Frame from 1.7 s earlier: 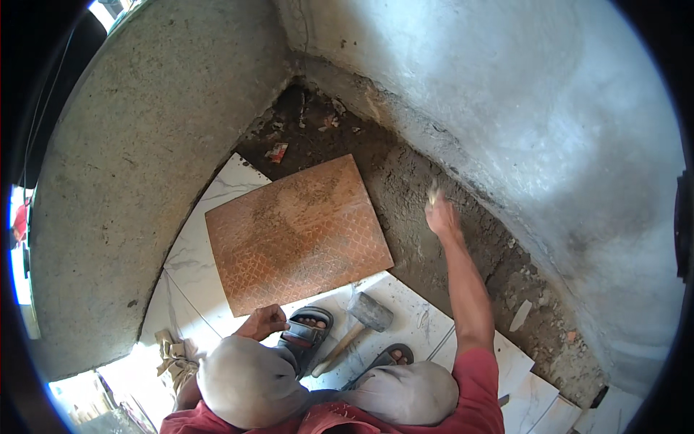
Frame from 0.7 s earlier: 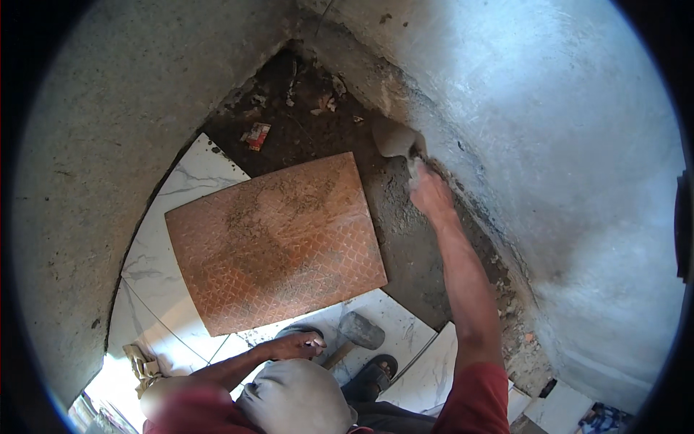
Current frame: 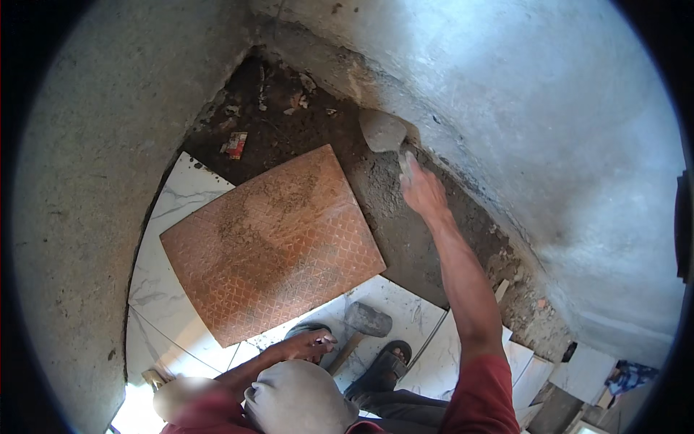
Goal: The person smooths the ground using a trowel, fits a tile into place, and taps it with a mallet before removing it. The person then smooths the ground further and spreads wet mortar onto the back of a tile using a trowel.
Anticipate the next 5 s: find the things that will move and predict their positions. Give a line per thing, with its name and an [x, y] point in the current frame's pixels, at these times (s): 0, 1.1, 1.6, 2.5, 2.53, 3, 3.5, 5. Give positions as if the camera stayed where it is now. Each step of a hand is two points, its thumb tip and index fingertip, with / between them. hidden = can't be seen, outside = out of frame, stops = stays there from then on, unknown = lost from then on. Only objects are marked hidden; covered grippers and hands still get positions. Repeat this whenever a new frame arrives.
metal trowel with wooden handle: [386, 135] [494, 353] outside outside outside outside outside outside
left hand: [331, 348]/[334, 345] [330, 355]/[333, 350] [355, 324]/[353, 317] [355, 319]/[350, 310] [354, 319]/[350, 310] [360, 315]/[357, 308] [358, 312]/[355, 306] [575, 277]/[568, 261]
right hand: [409, 184]/[412, 159] [476, 390]/[486, 384] outside outside outside outside outside [427, 433]/[423, 430]

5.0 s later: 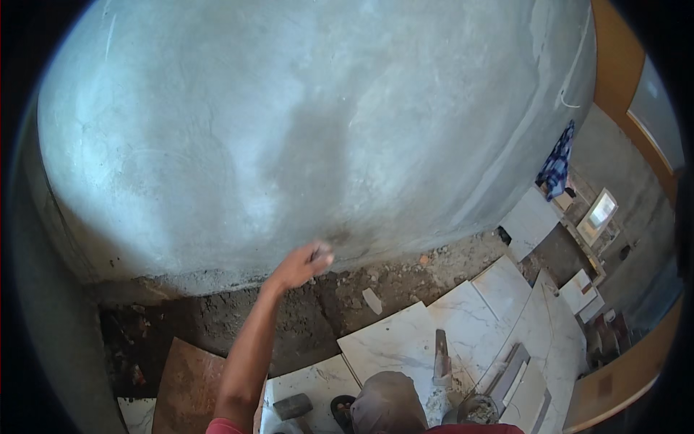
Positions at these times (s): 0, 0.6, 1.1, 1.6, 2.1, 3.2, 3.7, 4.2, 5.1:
metal trowel with wooden handle: [478, 414] [481, 415] [476, 421] [477, 420] [478, 417] [454, 355] [244, 367] [211, 415] [492, 392]
left hand: [331, 260]/[326, 255] [271, 321]/[265, 323] [277, 313]/[276, 308] [275, 317]/[273, 316] [275, 323]/[273, 321] [420, 291]/[419, 288] [400, 362]/[405, 337] [317, 373]/[317, 352] [340, 249]/[341, 240]
right hand: [468, 407]/[464, 410] [462, 405]/[463, 406] [456, 430]/[459, 428] [462, 424]/[463, 425] [459, 428]/[463, 428] [442, 406]/[445, 394] [292, 384]/[273, 369] [251, 400]/[228, 400] [496, 420]/[506, 408]

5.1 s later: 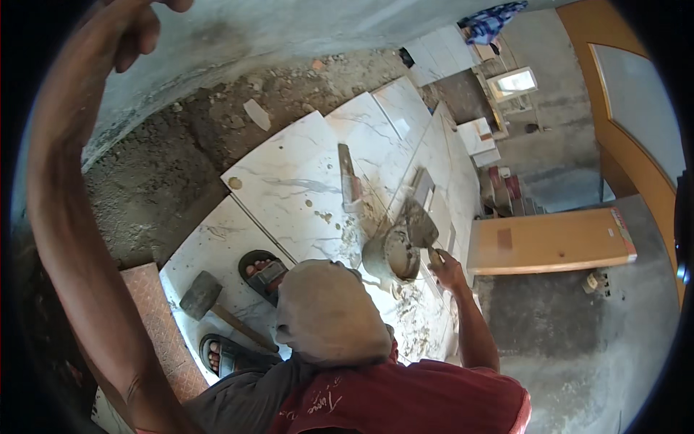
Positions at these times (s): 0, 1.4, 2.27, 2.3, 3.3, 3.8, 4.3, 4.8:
metal trowel with wooden handle: [422, 230] [396, 249] [406, 244] [406, 244] [421, 235] [296, 278] [111, 324] [112, 322]
left hand: outside [254, 12]/[244, 22] outside/[254, 19] outside/[254, 20] [336, 12]/[315, 24] [516, 129]/[493, 111] unknown
right hand: [432, 266]/[439, 251] [395, 250]/[394, 251] [406, 256]/[402, 257] [407, 255]/[403, 256] [412, 257]/[409, 252] [276, 213]/[270, 201] [141, 292]/[123, 288] [150, 299]/[131, 291]

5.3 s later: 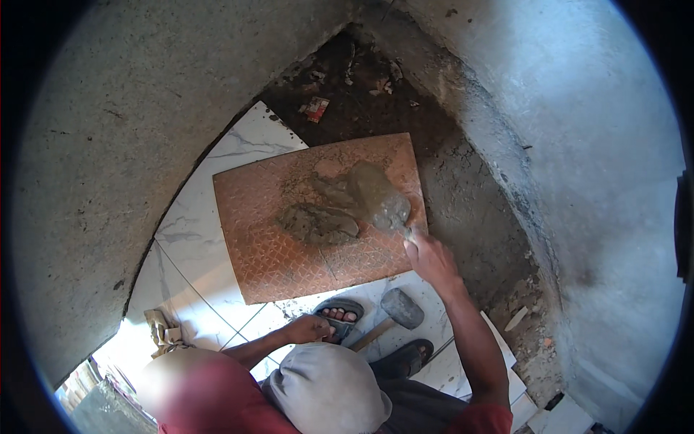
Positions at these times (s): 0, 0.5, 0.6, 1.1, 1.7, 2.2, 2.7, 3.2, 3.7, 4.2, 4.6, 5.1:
metal trowel with wooden handle: [384, 203] [375, 218] [359, 220] [354, 192] [386, 235] [339, 246] [381, 256] [346, 235] [320, 211] [291, 219] [332, 217] [264, 220]
right hand: [410, 245]/[416, 229] [400, 256]/[396, 255] [382, 263]/[380, 262] [381, 231]/[389, 214] [373, 278]/[387, 272] [339, 296]/[351, 284] [366, 291]/[361, 293] [355, 282]/[349, 278] [336, 254]/[349, 246] [299, 249]/[306, 246] [338, 259]/[345, 254] [285, 257]/[291, 246]

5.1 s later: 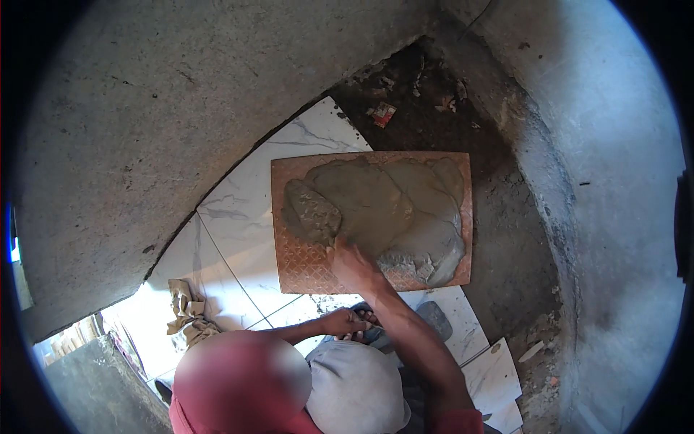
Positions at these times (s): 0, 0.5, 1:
metal trowel with wooden handle: [314, 214] [381, 212] [313, 217]
right hand: [329, 253]/[336, 244] [376, 255]/[385, 252] [335, 243]/[336, 236]

